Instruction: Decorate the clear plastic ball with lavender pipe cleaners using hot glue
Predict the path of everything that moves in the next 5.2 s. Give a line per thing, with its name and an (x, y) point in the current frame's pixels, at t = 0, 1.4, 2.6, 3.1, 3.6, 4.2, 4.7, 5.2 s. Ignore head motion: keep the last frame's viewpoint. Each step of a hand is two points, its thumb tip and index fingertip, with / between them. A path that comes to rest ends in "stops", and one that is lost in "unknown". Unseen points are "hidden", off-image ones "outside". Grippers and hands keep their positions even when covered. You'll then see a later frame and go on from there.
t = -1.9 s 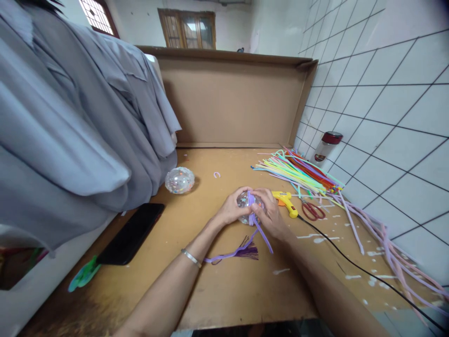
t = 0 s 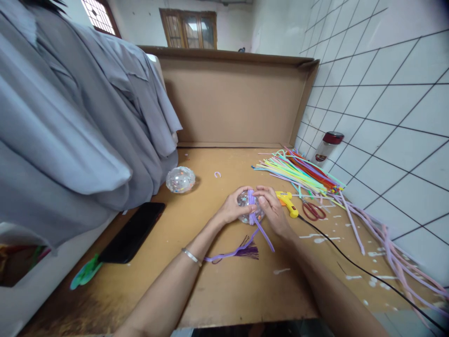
left hand: (256, 209)/(253, 192) (250, 200)/(250, 189) (252, 202)/(252, 191) (257, 218)/(253, 189) (256, 209)/(252, 190) (259, 214)/(257, 192) (261, 213)/(257, 192) (250, 201)/(244, 186)
right hand: (260, 198)/(251, 197) (246, 220)/(245, 199) (247, 218)/(247, 198) (247, 215)/(251, 196) (249, 214)/(250, 195) (259, 203)/(250, 194) (265, 203)/(255, 194) (287, 186)/(291, 187)

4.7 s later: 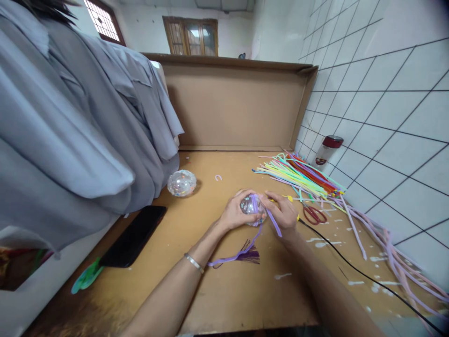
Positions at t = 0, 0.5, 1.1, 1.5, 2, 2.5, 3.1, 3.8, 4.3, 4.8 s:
clear plastic ball wrapped with lavender pipe cleaner: (253, 209) (248, 204) stops
yellow hot glue gun: (290, 199) (281, 199) (285, 191) (279, 186) stops
left hand: (262, 216)/(258, 195) (251, 204)/(245, 189) (248, 202)/(242, 188) (249, 204)/(243, 187) stops
right hand: (266, 206)/(256, 197) (288, 189)/(292, 190) (284, 198)/(293, 194) (277, 192)/(284, 192) (276, 194)/(280, 194) stops

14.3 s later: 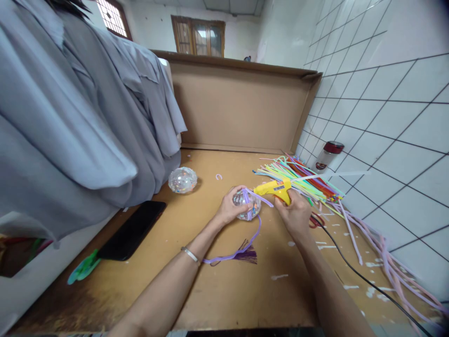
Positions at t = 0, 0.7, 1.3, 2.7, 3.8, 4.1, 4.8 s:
yellow hot glue gun: (277, 189) (280, 193) (285, 203) stops
right hand: (278, 196)/(280, 197) (278, 198)/(284, 198) (261, 197)/(259, 182) (254, 199)/(249, 199) (254, 200)/(249, 201) (253, 202)/(248, 203) (251, 207)/(244, 207)

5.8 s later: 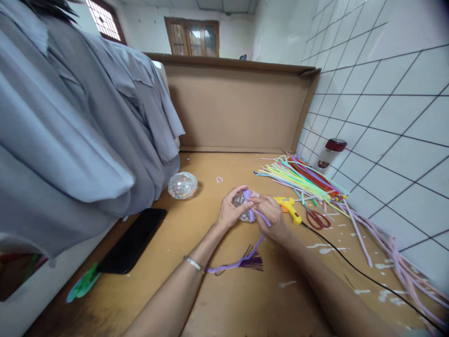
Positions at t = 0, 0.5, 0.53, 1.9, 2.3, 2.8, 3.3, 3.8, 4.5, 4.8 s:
yellow hot glue gun: (288, 205) (288, 205) (288, 205) (288, 205) (288, 205) (288, 205) (280, 202) (281, 186) (278, 187) (276, 187)
left hand: (254, 203)/(247, 188) (253, 202)/(250, 192) (253, 202)/(250, 193) (258, 218)/(250, 189) (258, 217)/(253, 191) (255, 213)/(246, 189) (252, 210)/(242, 187) (252, 210)/(241, 187) (257, 216)/(249, 191) (257, 216)/(249, 191)
right hand: (256, 211)/(246, 208) (255, 211)/(246, 208) (255, 211)/(246, 208) (258, 204)/(255, 206) (258, 204)/(253, 206) (261, 202)/(259, 196) (278, 205)/(289, 205) (281, 191)/(288, 187) (275, 191)/(281, 192) (274, 192)/(279, 191)

